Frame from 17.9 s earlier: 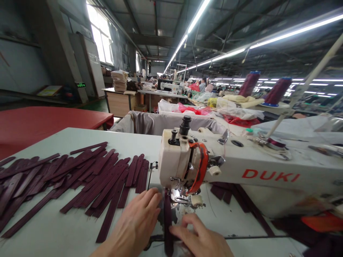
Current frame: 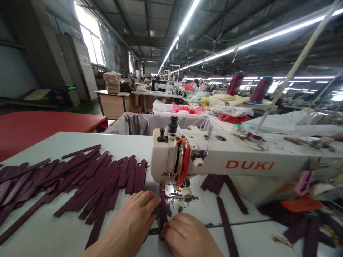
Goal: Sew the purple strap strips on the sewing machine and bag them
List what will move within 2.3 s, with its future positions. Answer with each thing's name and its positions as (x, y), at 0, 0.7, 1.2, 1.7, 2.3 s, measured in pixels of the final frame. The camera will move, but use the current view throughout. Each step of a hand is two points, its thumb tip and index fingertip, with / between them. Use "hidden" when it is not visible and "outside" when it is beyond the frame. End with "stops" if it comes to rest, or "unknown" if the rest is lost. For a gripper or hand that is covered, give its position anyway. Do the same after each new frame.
purple strap strip: (163, 211) (163, 213) (163, 207) (157, 202) hidden
left hand: (150, 212)/(161, 206) (150, 222)/(169, 209) (152, 228)/(168, 211) (145, 213)/(162, 199) (136, 193)/(152, 185)

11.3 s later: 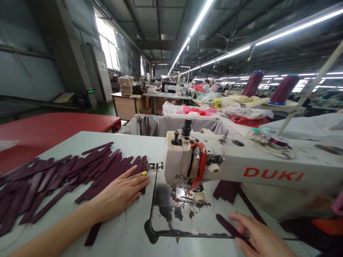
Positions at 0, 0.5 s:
purple strap strip: (201, 220) (171, 225)
left hand: (138, 191)/(152, 182) (153, 218)/(172, 208)

